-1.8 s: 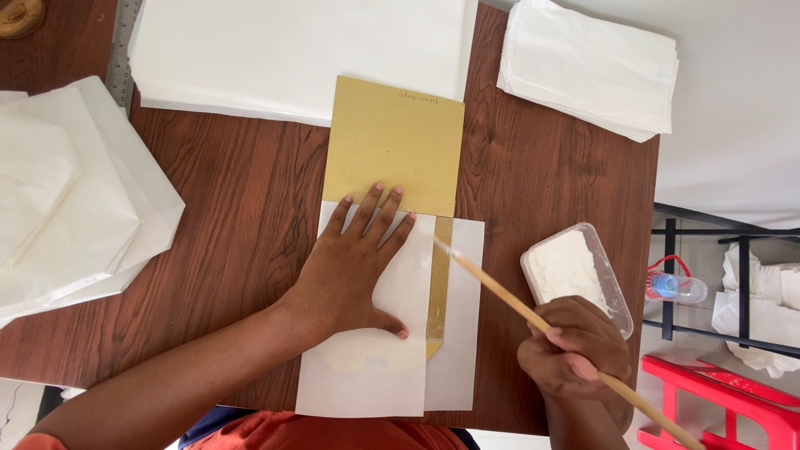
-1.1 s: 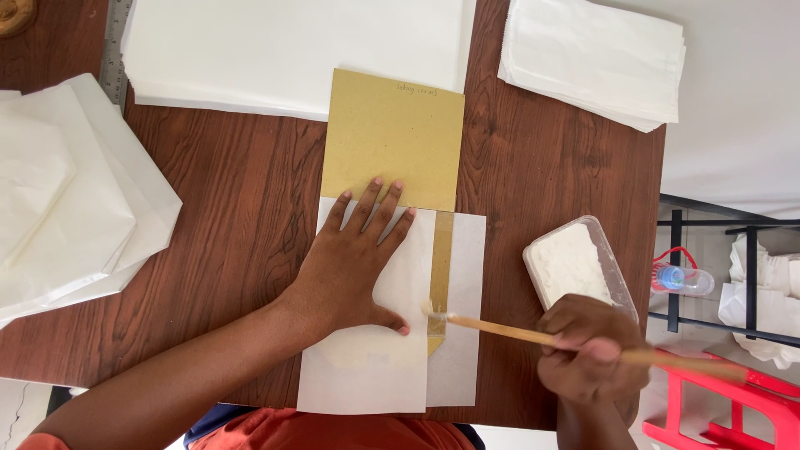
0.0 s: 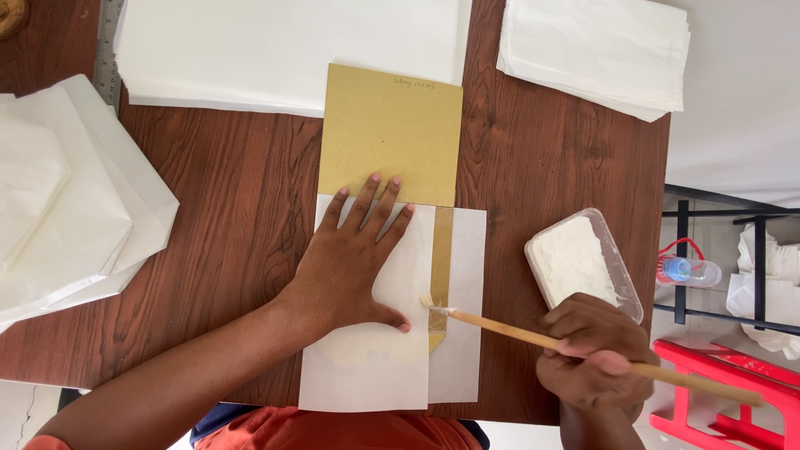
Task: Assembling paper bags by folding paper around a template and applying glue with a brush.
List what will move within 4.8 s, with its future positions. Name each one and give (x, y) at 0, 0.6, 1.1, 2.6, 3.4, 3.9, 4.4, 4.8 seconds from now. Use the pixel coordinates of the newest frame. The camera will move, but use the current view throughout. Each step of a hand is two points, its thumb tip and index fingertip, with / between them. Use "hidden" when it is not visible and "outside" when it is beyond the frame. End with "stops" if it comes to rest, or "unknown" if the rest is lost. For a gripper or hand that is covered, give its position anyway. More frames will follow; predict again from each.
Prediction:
wooden-handled glue brush: (590, 355) (595, 354) (590, 328) (797, 292) (553, 388) (573, 310) (551, 374) (595, 369)
right hand: (615, 358)/(571, 346) (619, 359)/(578, 345) (619, 327)/(574, 323) outside/(789, 282) (581, 415)/(553, 384) (608, 306)/(572, 309) (558, 388)/(540, 362) (611, 381)/(577, 359)

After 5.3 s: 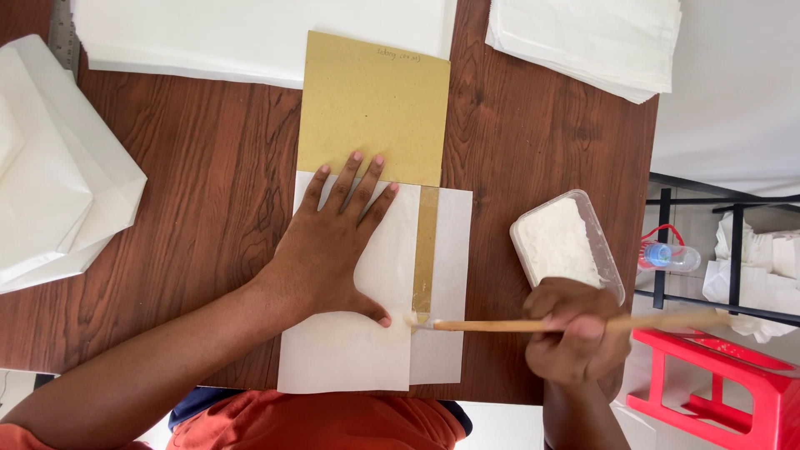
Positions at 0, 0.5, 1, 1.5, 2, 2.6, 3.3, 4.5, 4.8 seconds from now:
wooden-handled glue brush: (570, 325) (558, 327) (585, 350) (578, 305) (543, 307) (563, 276) (757, 303) (569, 281) (539, 360)
right hand: (589, 314)/(557, 324) (566, 338)/(544, 316) (596, 351)/(564, 344) (615, 296)/(573, 304) (558, 327)/(537, 302) (595, 267)/(554, 273) outside/(742, 299) (602, 282)/(569, 281) (586, 387)/(553, 365)

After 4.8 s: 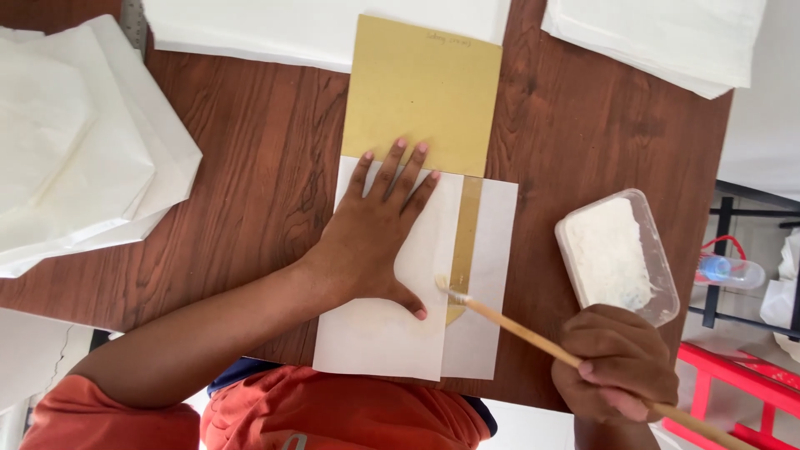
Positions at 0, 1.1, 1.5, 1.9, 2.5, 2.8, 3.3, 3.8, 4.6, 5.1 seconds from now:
wooden-handled glue brush: (581, 364) (597, 355) (624, 350) (624, 331) (607, 401) (624, 380) (664, 365) outside (698, 335) (626, 320)
right hand: (634, 398)/(596, 371) (625, 376)/(606, 356) (644, 350)/(605, 350) (668, 337)/(646, 333) (614, 408)/(583, 396) (679, 410)/(642, 380) (743, 390)/(684, 367) outside outside (664, 328)/(627, 321)

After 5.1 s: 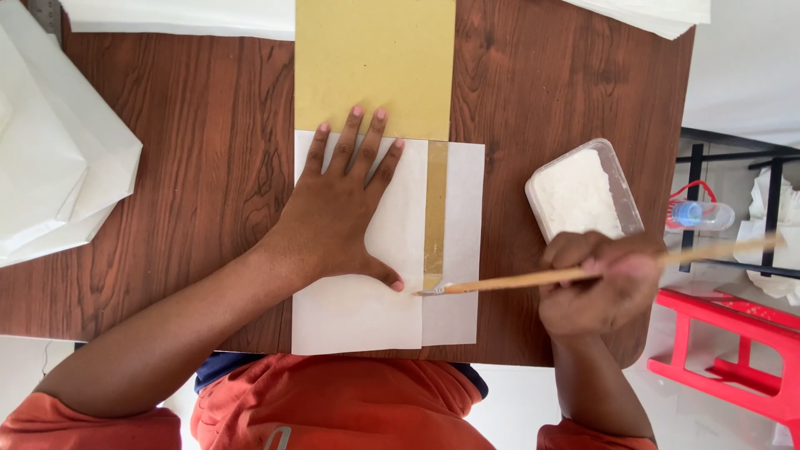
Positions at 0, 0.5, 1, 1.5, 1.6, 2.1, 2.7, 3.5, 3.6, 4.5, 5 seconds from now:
wooden-handled glue brush: (598, 270) (597, 358) (513, 365) (581, 295) (573, 299) (514, 358) (517, 366) (552, 359) (526, 365) (626, 330) (688, 225)
right hand: (634, 273)/(599, 271) (635, 378)/(589, 357) (532, 367)/(561, 390) (602, 295)/(569, 300) (597, 300)/(563, 299) (542, 386)/(560, 390) (591, 388)/(576, 396) (571, 341)/(619, 380) (515, 341)/(570, 383) (730, 317)/(668, 312) (741, 190)/(713, 203)

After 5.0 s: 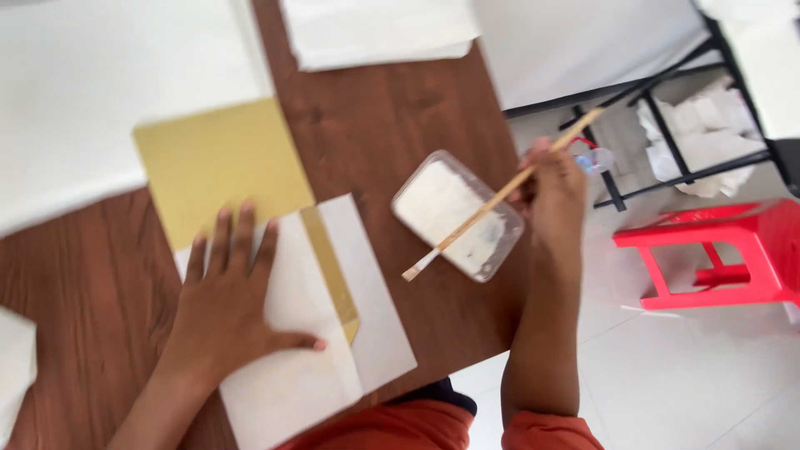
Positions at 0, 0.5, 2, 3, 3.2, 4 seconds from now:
wooden-handled glue brush: (502, 194) (482, 202) (447, 198) stops
folded white paper sheet: (300, 316) (300, 316) (300, 316) (277, 317) stops
left hand: (325, 342)/(269, 220) (295, 291)/(269, 226) (276, 296)/(249, 220) stops
right hand: (539, 149)/(528, 166) (510, 150)/(510, 193) (346, 358)/(375, 302) (298, 271)/(308, 262) (290, 269)/(292, 269) (281, 271)/(290, 276)

